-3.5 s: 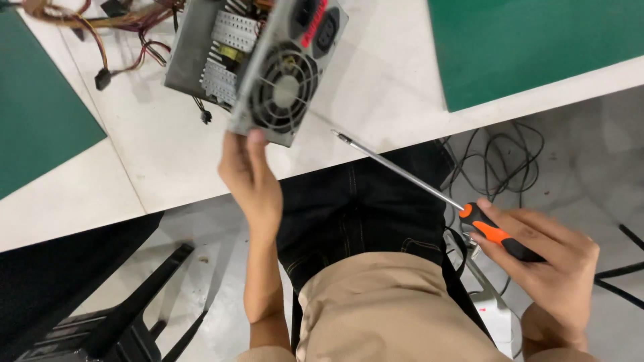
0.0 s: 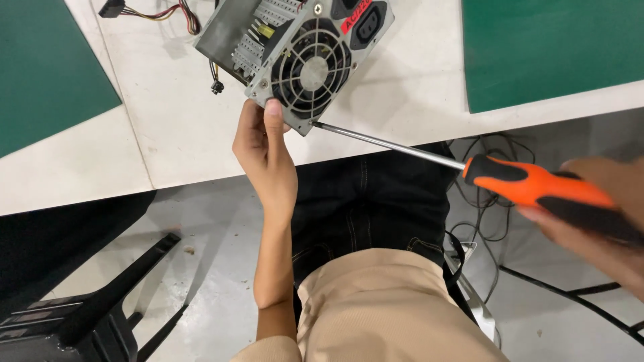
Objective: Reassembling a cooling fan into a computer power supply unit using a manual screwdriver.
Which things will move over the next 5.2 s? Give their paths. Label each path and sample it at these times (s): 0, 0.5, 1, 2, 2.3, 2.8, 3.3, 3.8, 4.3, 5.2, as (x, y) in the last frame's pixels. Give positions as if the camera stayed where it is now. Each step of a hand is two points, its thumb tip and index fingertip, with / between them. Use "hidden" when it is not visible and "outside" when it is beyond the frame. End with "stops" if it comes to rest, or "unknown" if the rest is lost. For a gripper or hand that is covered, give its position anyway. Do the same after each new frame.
open gray power supply unit with fan: (290, 48) (295, 53) (296, 53) (306, 44) (301, 43) (303, 41) (313, 45) (308, 40) stops
orange and black screwdriver: hidden (463, 181) (454, 192) (462, 188) (456, 185) (452, 186) (455, 186) (464, 176) stops
left hand: (272, 105)/(275, 136) (286, 116)/(292, 132) (303, 123)/(298, 100) (327, 118)/(313, 101) (301, 111)/(308, 109) (309, 111)/(305, 90) (315, 116)/(308, 97) (315, 114)/(309, 93) (306, 109)/(306, 100) (307, 108)/(311, 100)

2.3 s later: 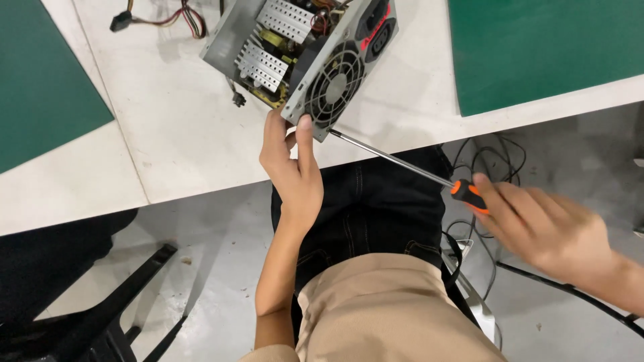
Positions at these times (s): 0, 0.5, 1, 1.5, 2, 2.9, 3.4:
orange and black screwdriver: (456, 187) (451, 188) (455, 188) (463, 177) (463, 179) (463, 182) (481, 219)
left hand: (301, 119)/(308, 117) (309, 119)/(304, 97) (316, 124)/(307, 104) (315, 121)/(308, 101) (306, 117)/(306, 108) (307, 116)/(310, 108) (306, 131)/(305, 110)
right hand: (476, 205)/(475, 177) (472, 226)/(476, 189) (482, 223)/(493, 188) (495, 208)/(511, 185) (490, 213)/(501, 189) (483, 206)/(471, 201) (510, 237)/(499, 209)

